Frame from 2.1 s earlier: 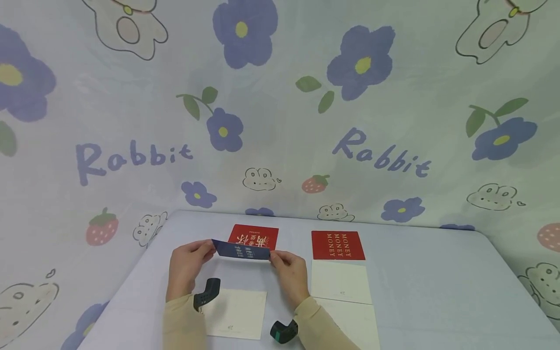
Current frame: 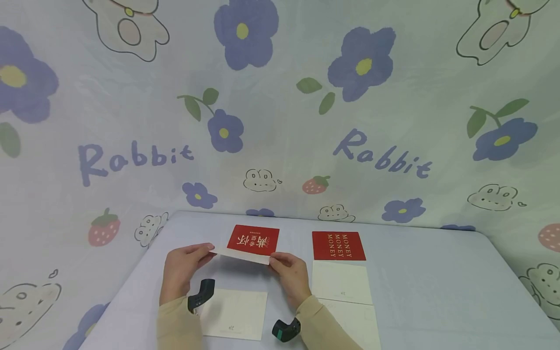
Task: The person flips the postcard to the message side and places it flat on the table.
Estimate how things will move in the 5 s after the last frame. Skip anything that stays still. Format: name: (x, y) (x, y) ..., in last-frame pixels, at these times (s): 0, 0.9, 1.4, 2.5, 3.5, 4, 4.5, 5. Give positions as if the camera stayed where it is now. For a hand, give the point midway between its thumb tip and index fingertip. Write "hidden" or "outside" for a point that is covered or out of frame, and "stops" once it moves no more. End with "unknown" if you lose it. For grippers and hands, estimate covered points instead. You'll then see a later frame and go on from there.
navy postcard with white back: (242, 256) (239, 256) (238, 256) (238, 261) (241, 266) stops
left hand: (199, 249) (198, 251) (198, 252) (197, 258) (202, 264) (204, 267) stops
right hand: (260, 260) (260, 262) (259, 262) (257, 266) (259, 269) (260, 269) (259, 272) (260, 274)

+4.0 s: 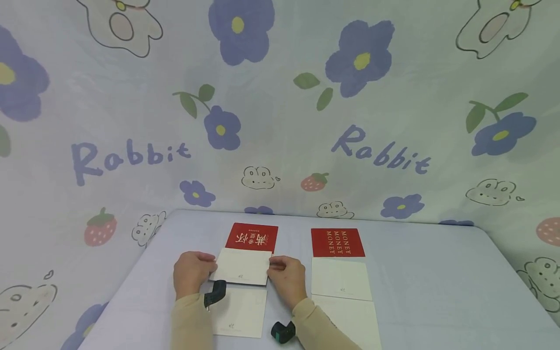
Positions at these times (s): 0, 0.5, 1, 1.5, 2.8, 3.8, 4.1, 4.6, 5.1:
left hand: (203, 267) (201, 268) (202, 269) (203, 270) (201, 253) (209, 241) (212, 238) (238, 234) (260, 229)
right hand: (259, 267) (258, 271) (259, 272) (259, 272) (252, 271) (276, 252) (295, 247) (327, 237) (352, 228)

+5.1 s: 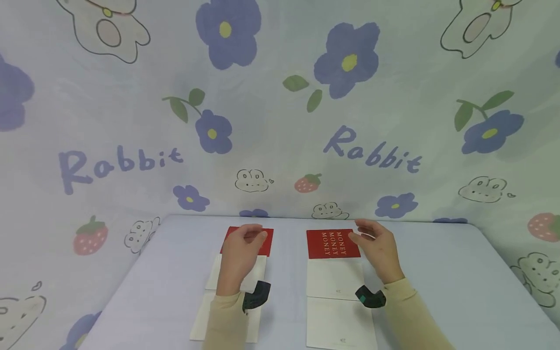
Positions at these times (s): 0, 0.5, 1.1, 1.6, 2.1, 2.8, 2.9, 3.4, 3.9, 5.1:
left hand: (254, 232) (286, 230) (299, 231) (303, 235) (301, 238) (305, 240) (305, 240) (305, 240) (304, 237) (299, 230)

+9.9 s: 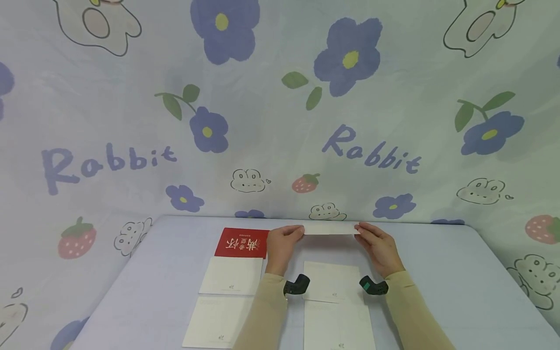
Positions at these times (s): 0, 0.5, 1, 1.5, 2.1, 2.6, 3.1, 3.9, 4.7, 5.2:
red MONEY postcard with white back: (330, 227) (329, 228) (329, 228) (329, 229) (330, 231) (329, 234) (328, 236) (329, 241) stops
left hand: (293, 229) (294, 230) (294, 231) (294, 233) (295, 235) (295, 238) (296, 240) (296, 245) stops
right hand: (352, 228) (352, 228) (352, 230) (351, 230) (350, 232) (350, 235) (348, 238) (346, 243) stops

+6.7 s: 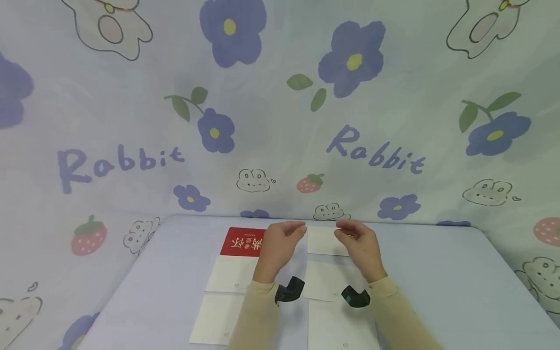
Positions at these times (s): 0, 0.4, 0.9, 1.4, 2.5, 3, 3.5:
left hand: (296, 228) (273, 224) (234, 222) (218, 222) (213, 235) stops
right hand: (328, 230) (306, 231) (286, 232) (274, 231) (259, 237) stops

